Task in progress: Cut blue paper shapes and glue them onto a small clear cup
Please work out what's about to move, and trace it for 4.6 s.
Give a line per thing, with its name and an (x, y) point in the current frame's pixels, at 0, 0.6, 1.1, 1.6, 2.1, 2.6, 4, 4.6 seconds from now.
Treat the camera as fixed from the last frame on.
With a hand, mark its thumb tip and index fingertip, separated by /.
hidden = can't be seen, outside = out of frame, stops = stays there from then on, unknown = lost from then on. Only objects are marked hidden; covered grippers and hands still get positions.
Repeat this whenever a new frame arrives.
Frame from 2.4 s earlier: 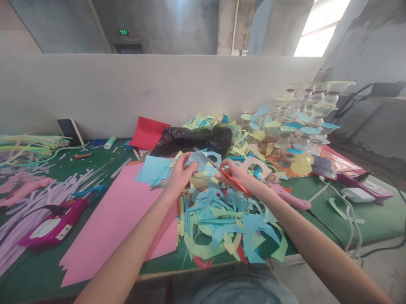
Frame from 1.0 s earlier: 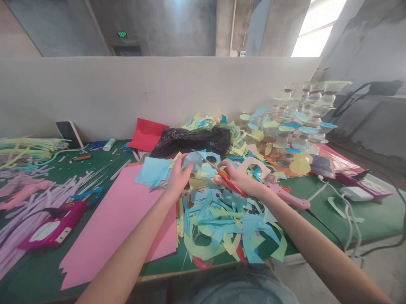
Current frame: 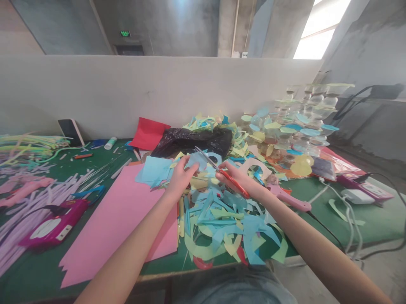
left hand: (198, 163)/(197, 159) (196, 161)/(195, 157) (197, 163)/(197, 158) (197, 163)/(195, 156) (197, 161)/(196, 158) (203, 165)/(201, 158) (195, 160)/(195, 164) (201, 167)/(201, 167)
right hand: (214, 176)/(219, 173) (215, 182)/(219, 171) (215, 174)/(222, 176) (215, 179)/(219, 172) (216, 180)/(220, 170) (218, 172)/(223, 173) (230, 180)/(229, 170) (226, 177)/(229, 175)

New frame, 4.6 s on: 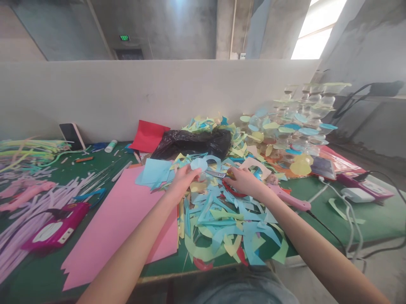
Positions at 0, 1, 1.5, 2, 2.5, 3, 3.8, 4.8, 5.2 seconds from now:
small clear cup with blue paper top: (199, 168) (198, 168) (209, 171) (209, 172) (216, 167) (215, 166) (215, 171) (210, 163) (252, 117)
left hand: (201, 169)/(201, 168) (199, 166)/(200, 169) (206, 168)/(207, 171) (206, 169)/(209, 171) (201, 165)/(206, 161) (210, 172)/(206, 165) (212, 177)/(210, 166) (205, 172)/(202, 160) (202, 172)/(205, 163)
right hand: (225, 178)/(228, 175) (226, 177)/(229, 177) (213, 171)/(214, 173) (211, 173)/(217, 177) (219, 161)/(217, 171) (223, 157)/(217, 170) (218, 167)/(217, 168) (220, 162)/(222, 167) (262, 116)/(261, 122)

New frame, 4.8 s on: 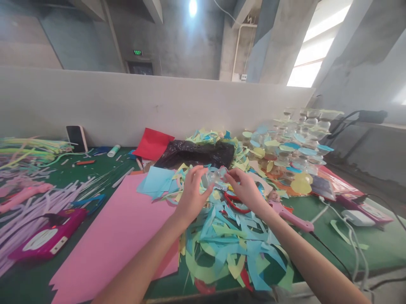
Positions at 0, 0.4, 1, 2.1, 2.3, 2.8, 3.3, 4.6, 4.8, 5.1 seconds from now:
small clear cup with blue paper top: (217, 176) (257, 134) (263, 133) (262, 139) stops
light blue paper sheet: (157, 181) (157, 181) (157, 181) (163, 175) (163, 177) (172, 166) (177, 165) (221, 182) (221, 181) (225, 178)
left hand: (211, 184)/(209, 172) (208, 185)/(211, 175) (210, 187)/(215, 182) (164, 174)/(157, 166) (160, 177)/(155, 167) (166, 162)/(167, 159) (179, 167)/(175, 165) (217, 187)/(215, 186) (218, 186)/(215, 184) (221, 189)/(217, 194)
right hand: (226, 175)/(227, 180) (266, 134)/(264, 139) (277, 134)/(276, 133) (242, 177)/(247, 188) (240, 178)/(246, 189) (238, 179)/(243, 191) (232, 185)/(226, 175) (231, 179)/(231, 173) (231, 176)/(233, 186) (237, 171)/(236, 183)

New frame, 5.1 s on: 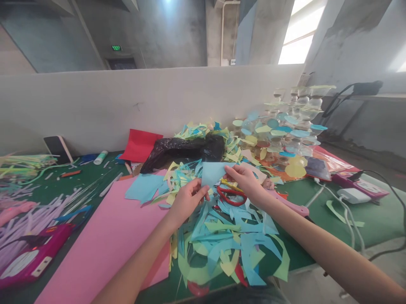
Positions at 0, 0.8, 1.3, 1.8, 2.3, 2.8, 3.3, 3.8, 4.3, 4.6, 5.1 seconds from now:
light blue paper sheet: (214, 173) (219, 175) (218, 175) (214, 194) (208, 183) (208, 177) (210, 177) (212, 177) (210, 178) (211, 180) (214, 183)
left hand: (209, 186)/(207, 192) (218, 192)/(216, 195) (216, 191)/(213, 196) (209, 184)/(208, 187) (200, 179)/(199, 181) (205, 181)/(200, 184) (206, 183)/(204, 187) (206, 189)/(207, 188) (213, 188)/(210, 185) (212, 189)/(210, 190) (213, 192)/(213, 194)
right hand: (224, 165)/(226, 178) (224, 169)/(219, 186) (232, 158)/(221, 170) (220, 170)/(218, 183) (218, 187)/(209, 180) (218, 183)/(211, 185) (216, 180)/(216, 188) (216, 178)/(216, 182) (214, 181)/(214, 181) (214, 178)/(214, 176) (216, 176)/(217, 181)

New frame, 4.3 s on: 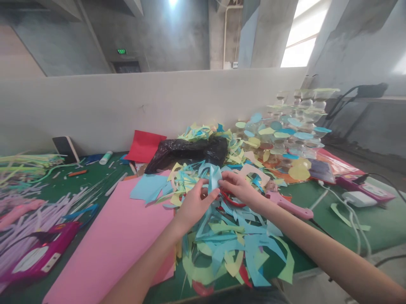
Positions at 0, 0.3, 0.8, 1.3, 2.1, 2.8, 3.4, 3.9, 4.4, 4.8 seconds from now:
left hand: (217, 188)/(214, 186) (216, 190)/(214, 191) (218, 193)/(217, 194) (218, 194)/(218, 196) (213, 186)/(211, 190) (213, 186)/(209, 191) (213, 186)/(208, 193) (213, 185)/(211, 187) (213, 185)/(210, 187) (215, 188)/(211, 193)
right hand: (219, 181)/(218, 182) (219, 179)/(218, 177) (220, 177)/(221, 182) (221, 175)/(223, 183) (221, 179)/(221, 178) (220, 182)/(222, 176) (218, 180)/(223, 192) (213, 186)/(217, 197) (219, 178)/(217, 194) (218, 181)/(223, 197)

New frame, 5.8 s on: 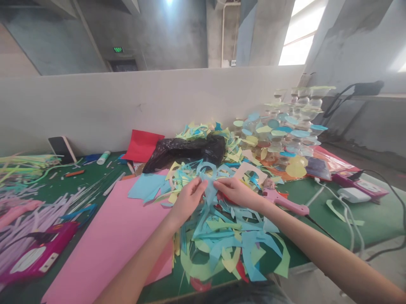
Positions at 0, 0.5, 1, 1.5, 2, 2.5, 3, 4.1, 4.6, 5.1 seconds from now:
red and yellow handled scissors: (225, 193) (225, 188) (224, 185) (226, 172) (222, 185) (220, 188) stops
light blue paper sheet: (209, 188) (196, 173) (190, 166) (182, 162) (185, 162) (187, 163) (188, 164) (190, 166) (193, 167) (195, 167)
left hand: (206, 180)/(199, 192) (198, 179)/(195, 183) (195, 174)/(192, 178) (187, 171)/(185, 172) (192, 172)/(189, 174) (193, 172)/(191, 176) (194, 174)/(190, 177) (199, 176)/(196, 181) (200, 177)/(198, 181) (202, 178)/(200, 182)
right hand: (213, 183)/(220, 198) (223, 188)/(227, 186) (225, 186)/(231, 187) (217, 182)/(227, 177) (215, 194)/(222, 191) stops

